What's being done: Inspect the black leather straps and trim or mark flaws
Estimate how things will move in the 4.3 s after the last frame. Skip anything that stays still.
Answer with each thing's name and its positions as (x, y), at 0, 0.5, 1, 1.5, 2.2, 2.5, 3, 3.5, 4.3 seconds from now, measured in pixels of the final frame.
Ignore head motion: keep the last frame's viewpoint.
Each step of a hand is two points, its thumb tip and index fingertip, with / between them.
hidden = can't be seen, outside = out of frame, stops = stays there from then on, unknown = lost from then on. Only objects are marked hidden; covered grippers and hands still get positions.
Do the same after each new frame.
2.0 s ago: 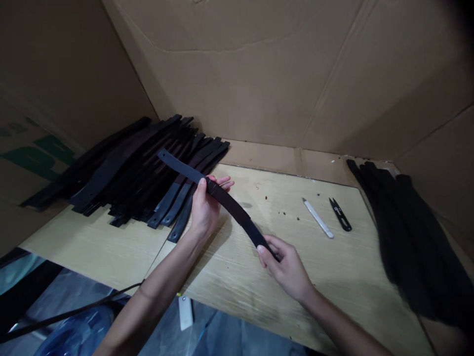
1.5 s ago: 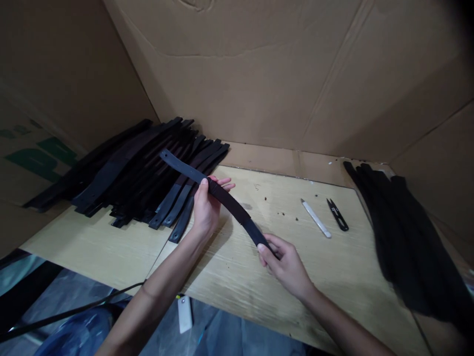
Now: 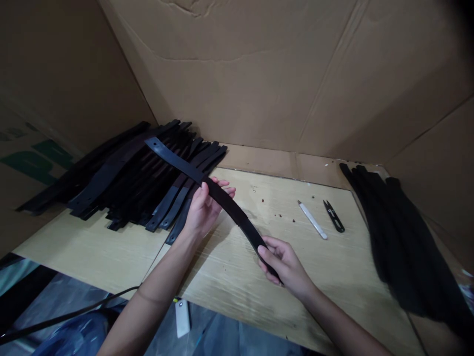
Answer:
left hand: (205, 181)/(217, 181) (204, 181)/(211, 177) (205, 180)/(215, 179) (209, 183)/(216, 182) (213, 189)/(224, 185) (215, 190)/(224, 189) (222, 195)/(227, 190) (221, 198)/(228, 194) (230, 203)/(230, 202)

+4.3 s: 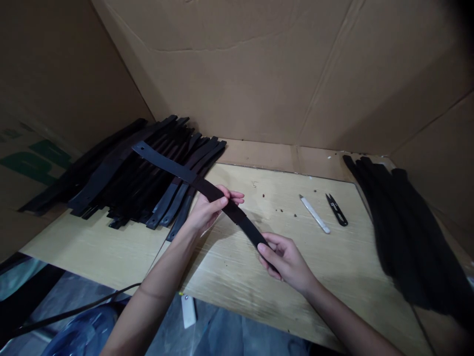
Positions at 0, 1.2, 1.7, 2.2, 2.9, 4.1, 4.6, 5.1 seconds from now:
left hand: (229, 199)/(229, 198) (242, 210)/(239, 200) (243, 219)/(242, 208) (245, 222)/(247, 212) (243, 231)/(250, 217) (244, 231)/(245, 214) (219, 185)/(223, 187) (215, 180)/(221, 193)

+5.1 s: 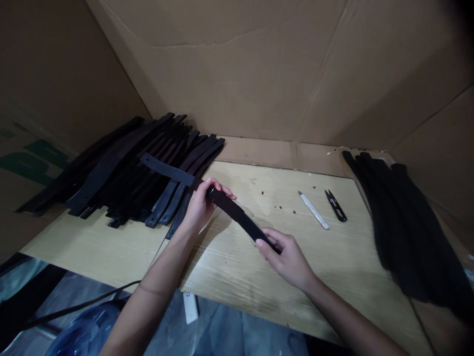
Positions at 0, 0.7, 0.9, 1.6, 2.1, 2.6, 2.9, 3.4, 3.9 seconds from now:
black strap with cord-wrapped middle: (219, 199) (221, 200) (217, 202) (216, 211) (210, 206) (208, 202) (206, 195) (187, 228) (183, 226)
left hand: (213, 178)/(219, 191) (212, 185)/(220, 189) (199, 179)/(219, 187) (204, 201)/(214, 190) (190, 183)/(213, 186) (172, 172)/(207, 174) (178, 163)/(201, 168) (151, 176)/(170, 191) (170, 226)/(191, 213)
right hand: (257, 240)/(254, 240) (268, 236)/(262, 225) (269, 235)/(261, 226) (272, 236)/(268, 222) (267, 237)/(266, 224) (250, 241)/(250, 232) (248, 242)/(247, 234) (234, 286)/(232, 267) (214, 281)/(215, 265)

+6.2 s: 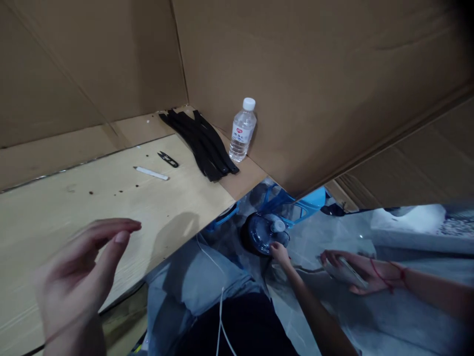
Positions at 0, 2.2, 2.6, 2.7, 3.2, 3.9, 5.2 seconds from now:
thin black cord: hidden hidden hidden hidden (293, 237) (234, 200) (208, 184)
right hand: (266, 245)/(267, 243) (285, 219)/(287, 218) (277, 217)/(277, 217) (283, 218)/(284, 218) (285, 211)/(287, 209) (230, 195)/(223, 191) (201, 150)/(202, 154)

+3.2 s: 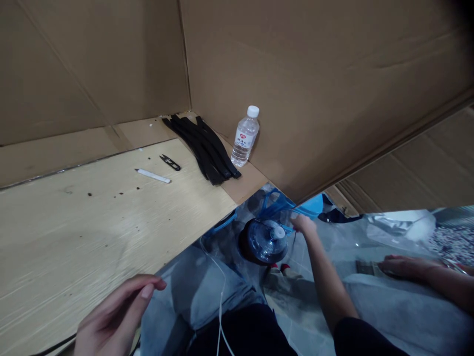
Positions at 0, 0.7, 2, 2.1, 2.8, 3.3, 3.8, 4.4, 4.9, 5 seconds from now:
plain curved black strap: hidden hidden hidden hidden hidden hidden (200, 155) (185, 141) (115, 190) (114, 196)
thin black cord: (293, 243) (238, 203) (209, 188) (209, 187) (213, 188) (221, 195) (221, 195) hidden hidden hidden
left hand: (153, 289)/(156, 287) (142, 261)/(149, 263) (69, 194)/(79, 195) (68, 195)/(79, 195) (69, 199)/(81, 199) (72, 199)/(83, 199) (75, 199)/(86, 199) (68, 197)/(79, 197) (35, 189)/(38, 178) (45, 192)/(33, 180)
right hand: (285, 217)/(286, 215) (234, 198)/(226, 194) (203, 155)/(203, 158) (203, 155)/(203, 158) (206, 154)/(207, 158) (203, 155)/(204, 159) (196, 156)/(200, 157) (182, 137)/(186, 147) (121, 197)/(132, 205) (120, 202)/(129, 209)

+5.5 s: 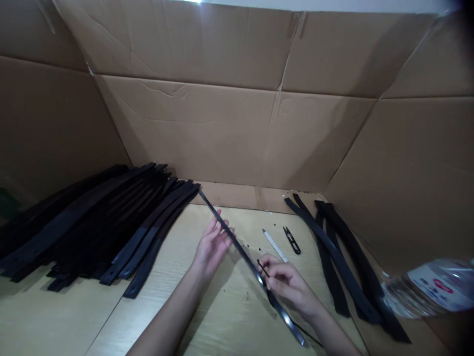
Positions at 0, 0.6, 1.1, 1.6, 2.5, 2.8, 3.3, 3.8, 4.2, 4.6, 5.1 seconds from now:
plain curved black strap: (250, 263) (212, 269) (212, 262) (211, 261) (209, 268) (208, 269) (206, 268) (201, 261) (200, 326) outside (172, 297)
thin black cord: (285, 313) (311, 271) (296, 256) (276, 264) (268, 266) (267, 267) (268, 267) (259, 269) (278, 308) (296, 318) outside
left hand: (224, 225)/(221, 211) (212, 216)/(217, 218) (221, 221)/(222, 216) (225, 224)/(228, 218) (229, 233)/(235, 223) (232, 232)/(235, 226) (229, 229)/(232, 225) (219, 227)/(223, 222) (235, 309)/(248, 268) outside/(232, 353) (207, 279)/(222, 258)
right hand: (268, 281)/(270, 293) (298, 235)/(294, 240) (263, 182)/(255, 182) (243, 227)/(235, 236) (239, 222)/(232, 223) (239, 223)/(232, 224) (238, 223)/(232, 225) (228, 227)/(242, 235) (238, 275)/(258, 257) (250, 301)/(279, 278) (253, 281)/(291, 295)

